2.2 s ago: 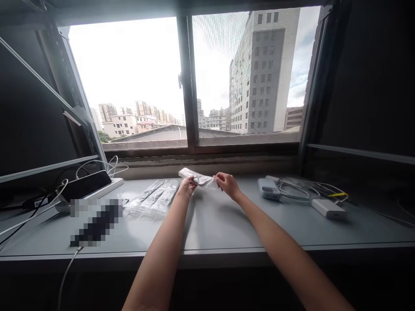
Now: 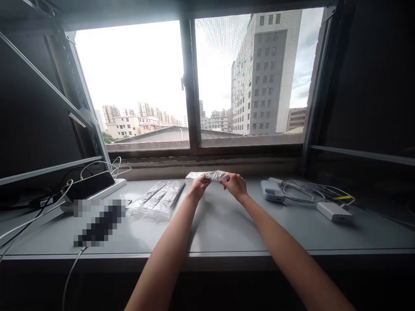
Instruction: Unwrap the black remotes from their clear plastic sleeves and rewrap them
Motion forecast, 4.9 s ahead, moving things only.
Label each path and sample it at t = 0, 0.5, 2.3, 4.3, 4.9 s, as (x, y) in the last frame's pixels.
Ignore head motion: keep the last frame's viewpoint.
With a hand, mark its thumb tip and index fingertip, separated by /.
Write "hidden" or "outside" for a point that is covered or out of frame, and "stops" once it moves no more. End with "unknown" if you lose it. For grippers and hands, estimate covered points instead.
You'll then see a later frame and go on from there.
black remote control: (207, 176) (204, 177) (199, 181) (193, 185) (200, 178)
clear plastic sleeve: (207, 176) (204, 177) (197, 180) (188, 182) (194, 171)
left hand: (206, 174)/(205, 172) (196, 174)/(200, 171) unknown
right hand: (218, 180)/(222, 186) (215, 180)/(222, 184) (214, 186)/(210, 188) (211, 177)/(214, 186) (208, 187)/(210, 193)

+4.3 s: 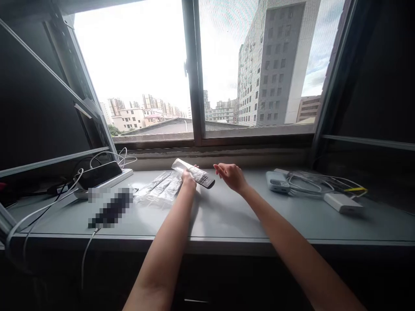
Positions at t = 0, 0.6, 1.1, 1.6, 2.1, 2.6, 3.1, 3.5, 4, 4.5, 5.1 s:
black remote control: (196, 175) (203, 168) (204, 173) (208, 179) (212, 184) (229, 176) (232, 178) (232, 178) (227, 180) (227, 179) (231, 179)
clear plastic sleeve: (191, 172) (197, 161) (196, 158) (194, 157) (184, 166) (194, 169) (216, 178) (218, 178) (216, 178) (216, 180) (219, 181)
left hand: (187, 169)/(193, 163) (191, 160)/(199, 162) (198, 164)/(207, 162) (196, 164)/(203, 161) (183, 169)/(187, 162) (196, 173)/(195, 170) (212, 168)/(211, 167) (218, 182)/(218, 180) (222, 182)/(219, 177) (224, 183)/(222, 176) (186, 180)/(188, 176)
right hand: (214, 166)/(217, 176) (211, 176)/(213, 183) (208, 186)/(211, 189) (208, 188)/(211, 190) (218, 194)/(218, 197) (225, 179)/(229, 183) (227, 177)/(232, 180) (228, 177)/(232, 180) (227, 179)/(230, 175) (227, 178)/(230, 173) (230, 176)/(233, 173)

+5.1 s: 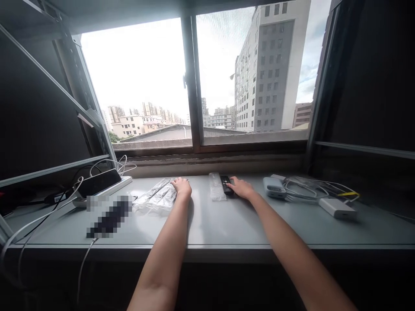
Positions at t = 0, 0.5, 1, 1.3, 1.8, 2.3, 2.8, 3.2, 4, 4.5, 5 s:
black remote control: (175, 191) (188, 188) (189, 176) (191, 173) (195, 175) (196, 176) (196, 175) (203, 177) (211, 178) (198, 179) (194, 180)
clear plastic sleeve: (174, 194) (188, 192) (190, 180) (193, 173) (198, 176) (198, 176) (198, 175) (203, 177) (211, 178) (197, 178) (191, 179)
left hand: (186, 187)/(187, 183) (193, 179)/(185, 180) (192, 172)/(188, 172) (185, 170)/(189, 164) (190, 173)/(193, 169) (193, 173)/(194, 170) (191, 173)/(193, 169) (198, 172)/(199, 171) (206, 173)/(210, 172) (192, 174)/(197, 170) (183, 176)/(191, 170)
right hand: (228, 182)/(231, 180) (228, 183)/(231, 179) (229, 183)/(230, 179) (225, 173)/(222, 172) (218, 176)/(216, 178) (217, 173)/(217, 180) (216, 176)/(215, 181) (220, 182)/(220, 187) (220, 180)/(224, 184) (209, 184)/(206, 181) (211, 186)/(205, 182)

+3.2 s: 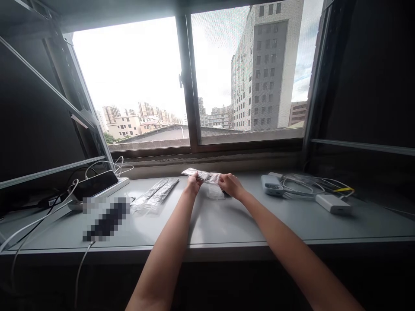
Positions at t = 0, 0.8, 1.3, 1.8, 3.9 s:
black remote control: (202, 176) (210, 177) (198, 178) (194, 179) (228, 168)
clear plastic sleeve: (202, 176) (210, 177) (197, 177) (191, 178) hidden
left hand: (197, 172)/(198, 171) (204, 172)/(209, 172) (191, 174)/(196, 170) (182, 176)/(190, 170) unknown
right hand: (218, 181)/(219, 187) (218, 179)/(223, 183) (208, 184)/(205, 181) (210, 186)/(204, 182) (243, 167)/(236, 167)

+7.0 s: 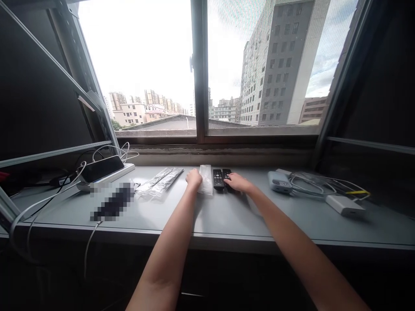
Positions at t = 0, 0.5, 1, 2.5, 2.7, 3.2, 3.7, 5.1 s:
black remote control: (168, 180) (168, 180) (168, 180) (169, 179) (169, 178) (178, 174) (181, 159) (205, 163)
clear plastic sleeve: (165, 182) (165, 182) (165, 182) (166, 181) (167, 180) (176, 176) (182, 161) (205, 163)
left hand: (201, 176)/(200, 174) (201, 175)/(199, 174) (200, 172)/(196, 173) (176, 176)/(174, 173) (179, 175)/(175, 173) (183, 176)/(179, 171) (184, 156)/(181, 158) (206, 162)/(207, 163)
right hand: (225, 179)/(225, 181) (224, 180)/(224, 181) (242, 171)/(245, 166) (274, 177)/(281, 171) (257, 169)/(261, 163) (238, 173)/(235, 170) (228, 171)/(223, 172) (220, 175)/(220, 173)

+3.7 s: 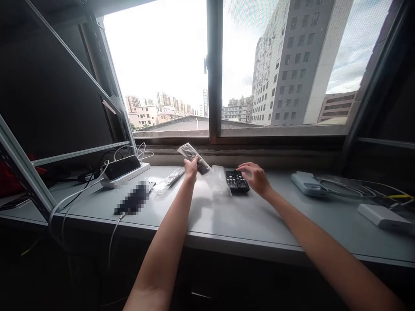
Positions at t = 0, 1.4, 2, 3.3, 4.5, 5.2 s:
black remote control: (195, 159) (219, 164) (223, 162) (219, 171) (224, 165) (217, 175)
clear plastic sleeve: (196, 161) (219, 164) (223, 162) (218, 170) (221, 158) (197, 159)
left hand: (197, 156)/(194, 158) (220, 163)/(221, 164) (215, 158)/(223, 158) (205, 166)/(209, 163) unknown
right hand: (244, 173)/(237, 173) (234, 176)/(234, 174) (238, 169)/(237, 167) (233, 178)/(230, 179) (232, 182)/(226, 180) (233, 190)/(228, 184)

